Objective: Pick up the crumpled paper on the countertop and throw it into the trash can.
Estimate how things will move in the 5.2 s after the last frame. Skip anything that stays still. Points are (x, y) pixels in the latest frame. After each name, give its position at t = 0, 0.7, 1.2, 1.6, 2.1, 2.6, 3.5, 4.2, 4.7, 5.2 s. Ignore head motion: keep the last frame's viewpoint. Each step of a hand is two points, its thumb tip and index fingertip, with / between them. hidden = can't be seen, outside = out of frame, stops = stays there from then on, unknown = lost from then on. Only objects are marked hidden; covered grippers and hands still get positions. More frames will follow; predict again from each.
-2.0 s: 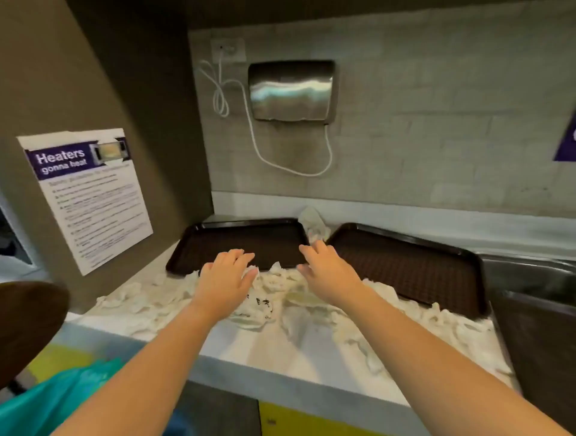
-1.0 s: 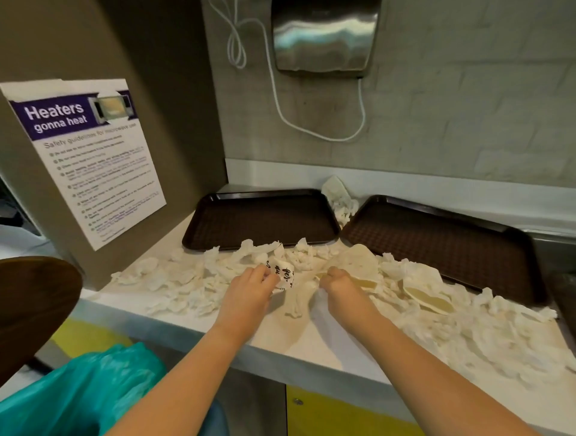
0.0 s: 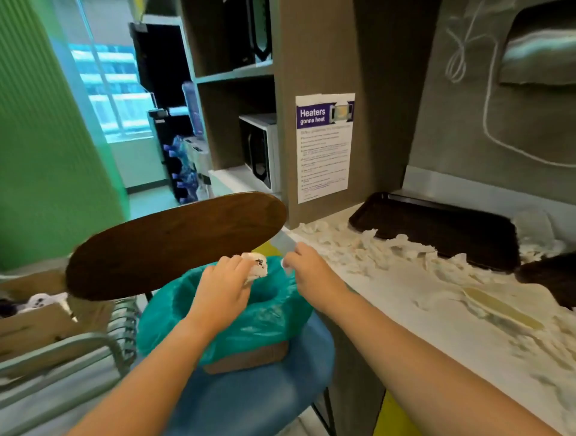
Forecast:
crushed paper cup with black print: (255, 265) (238, 325) stops
crumpled white tissue: (347, 259) (347, 259) (347, 259) (346, 254) (344, 250) (289, 235) hidden hidden hidden hidden
twisted white tissue: (335, 237) (335, 237) (335, 237) (335, 237) (335, 237) (335, 237) (335, 237) (344, 240) (339, 236) (319, 226)
left hand: (247, 285)/(253, 269) (274, 255)/(280, 244) (326, 258)/(332, 249) (333, 256)/(337, 253) (327, 246)/(333, 246) (273, 246)/(281, 246) (277, 252)/(283, 243) (339, 247)/(341, 240) (330, 234)/(333, 234) (299, 225)/(302, 227)
right hand: (302, 272)/(288, 266) (329, 264)/(323, 249) (352, 266)/(356, 256) (359, 263)/(354, 262) (369, 256)/(360, 252) (304, 248)/(298, 245) (308, 257)/(308, 247) (346, 252)/(341, 254) (345, 245)/(340, 245) (340, 238)/(333, 234)

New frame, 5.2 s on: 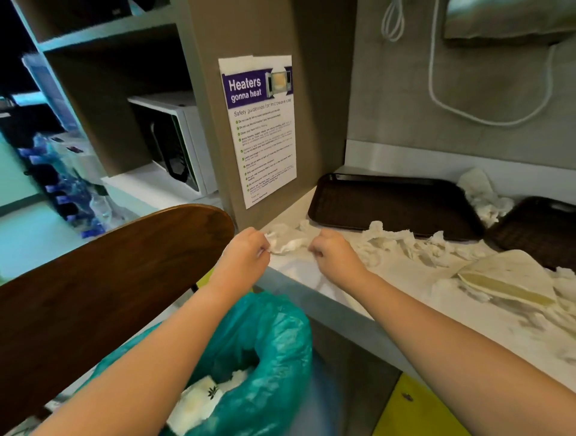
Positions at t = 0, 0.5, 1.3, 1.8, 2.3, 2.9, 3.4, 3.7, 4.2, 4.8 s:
twisted white tissue: (288, 240) (229, 340) (198, 397) hidden hidden hidden hidden hidden hidden hidden
small crumpled white tissue: (274, 233) (274, 233) (274, 233) (274, 233) (270, 238) (265, 246) (203, 303) (157, 410) hidden hidden
small white paper scrap: hidden (302, 226) (302, 226) (302, 226) (301, 225) (291, 251) (239, 302) (217, 395) hidden hidden
left hand: (265, 247)/(269, 247) (193, 345)/(203, 350) (230, 289)/(240, 270) (266, 247)/(280, 227) (259, 244)/(276, 235) (265, 246)/(268, 241) (212, 301)/(210, 302) (191, 338)/(190, 337) (207, 321)/(214, 308) (310, 258)/(314, 244)
right hand: (318, 249)/(307, 244) (249, 320)/(243, 318) (278, 293)/(273, 275) (298, 245)/(293, 234) (310, 237)/(301, 236) (299, 252)/(289, 246) (244, 300)/(234, 293) (214, 333)/(211, 320) (251, 317)/(244, 302) (363, 258)/(344, 241)

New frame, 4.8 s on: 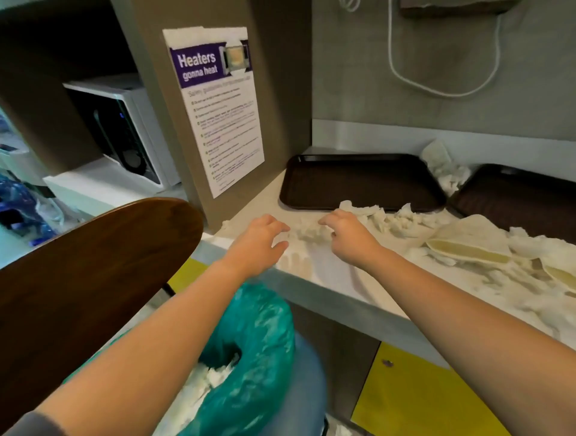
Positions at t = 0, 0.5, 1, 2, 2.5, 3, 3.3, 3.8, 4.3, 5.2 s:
crumpled white tissue wad: (328, 227) (326, 228) (306, 218) (245, 254) (176, 367) (160, 405) stops
white tissue strip: (358, 209) (367, 205) (347, 194) (273, 219) (205, 355) (181, 385) (181, 385) hidden hidden hidden
torn white tissue piece: hidden hidden hidden (297, 221) (297, 221) (297, 221) (297, 221) (297, 221) (305, 224) (279, 237)
small white tissue wad: hidden hidden hidden (330, 237) (330, 237) (330, 237) (330, 237) (330, 237) (328, 237) (307, 239)
left hand: (287, 240)/(290, 225) (314, 224)/(314, 215) (287, 197)/(294, 188) (211, 241)/(224, 237) (142, 362)/(154, 346) (167, 323)/(180, 300) (218, 282)/(227, 261) (283, 232)/(291, 215) (296, 227)/(316, 213) (275, 234)/(279, 232)
right hand: (339, 234)/(320, 219) (350, 220)/(336, 213) (343, 200)/(337, 200) (266, 231)/(253, 229) (184, 351)/(162, 337) (233, 305)/(218, 293) (280, 265)/(269, 254) (320, 234)/(319, 225) (334, 236)/(328, 240) (315, 232)/(306, 234)

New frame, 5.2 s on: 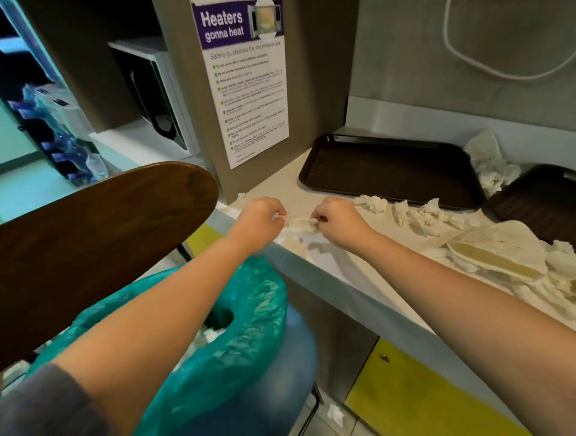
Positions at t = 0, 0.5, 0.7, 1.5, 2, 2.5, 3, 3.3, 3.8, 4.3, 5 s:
torn white tissue piece: (283, 218) (151, 283) (133, 314) hidden hidden hidden hidden hidden hidden hidden hidden
small white tissue wad: (311, 224) (186, 284) (162, 314) hidden hidden hidden hidden hidden hidden hidden hidden
tiny white paper scrap: (241, 197) (241, 197) (241, 197) (241, 197) (240, 198) (258, 202) (244, 225) (206, 272) hidden hidden hidden
small crumpled tissue piece: (372, 203) (372, 203) (372, 203) (372, 203) (372, 203) (372, 203) (372, 203) (372, 203) (372, 203) (372, 203) (380, 213)
left hand: (278, 214)/(284, 213) (148, 273)/(157, 271) (128, 314)/(139, 297) (220, 236)/(227, 222) (245, 206)/(242, 203) (257, 203)/(262, 195) (241, 227)/(239, 205) (179, 256)/(191, 233) (201, 268)/(216, 253) (315, 228)/(327, 214) (380, 214)/(378, 201)
right hand: (321, 218)/(312, 218) (198, 278)/(190, 270) (181, 301)/(167, 293) (268, 236)/(262, 225) (298, 209)/(295, 209) (294, 208)/(289, 207) (242, 229)/(239, 219) (210, 268)/(203, 263) (255, 282)/(244, 263) (370, 235)/(362, 216) (402, 220)/(393, 219)

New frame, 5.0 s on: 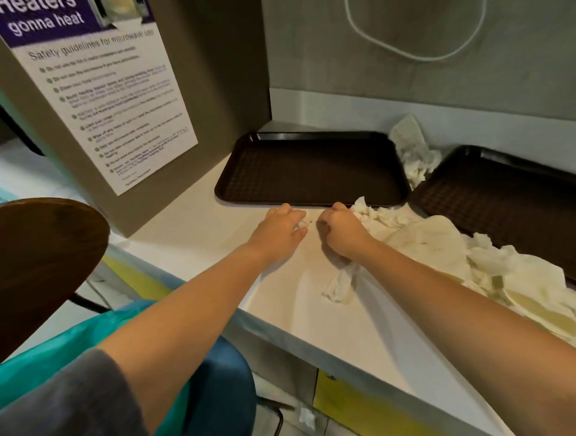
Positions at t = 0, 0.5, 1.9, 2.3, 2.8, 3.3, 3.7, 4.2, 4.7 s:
small crumpled tissue piece: (308, 222) (288, 230) hidden hidden hidden hidden hidden hidden hidden
crumpled white tissue piece: (364, 211) (364, 211) (364, 211) (364, 211) (364, 211) (351, 215) (361, 215) (325, 235) (215, 250)
white tissue scrap: (393, 218) (393, 218) (393, 218) (393, 218) (393, 218) (380, 209) (380, 213) (356, 220) (236, 254)
left hand: (306, 225)/(304, 209) (286, 230)/(283, 223) outside (88, 333)/(96, 293) (264, 243)/(267, 221) (342, 215)/(348, 199) (356, 217)/(367, 210) (325, 229)/(329, 224) (196, 264)/(204, 255)
right hand: (330, 228)/(322, 226) (319, 223)/(310, 221) outside/(13, 363) (136, 320)/(138, 302) (326, 231)/(321, 219) (382, 209)/(377, 199) (387, 209)/(385, 205) (362, 216)/(359, 218) (248, 256)/(239, 249)

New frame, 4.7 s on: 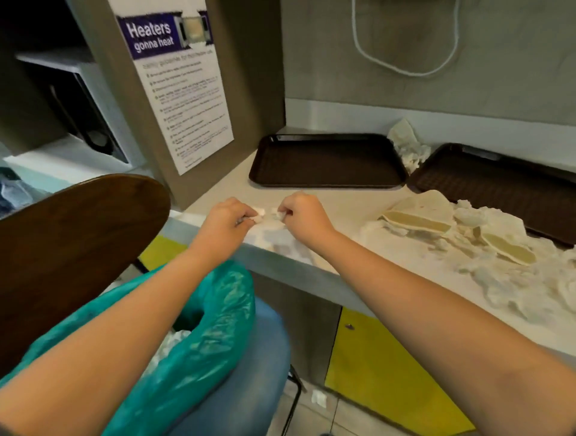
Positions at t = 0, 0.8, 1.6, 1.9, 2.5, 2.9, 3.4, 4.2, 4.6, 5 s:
thin twisted white tissue: (369, 232) (369, 232) (369, 232) (371, 235) (363, 237) (280, 251) (137, 344) hidden hidden hidden
left hand: (250, 219)/(255, 214) (125, 305)/(138, 300) (345, 243)/(355, 232) (361, 240)/(374, 226) (344, 241)/(346, 240) (244, 245)/(264, 243) (110, 308)/(130, 294) (254, 275)/(261, 260) (362, 235)/(369, 228) (410, 233)/(413, 218)
right hand: (288, 214)/(279, 211) (186, 291)/(176, 277) (409, 238)/(398, 232) (429, 249)/(425, 248) (399, 242)/(387, 241) (303, 245)/(297, 240) (164, 305)/(159, 289) (288, 273)/(279, 261) (397, 225)/(384, 216) (438, 227)/(428, 224)

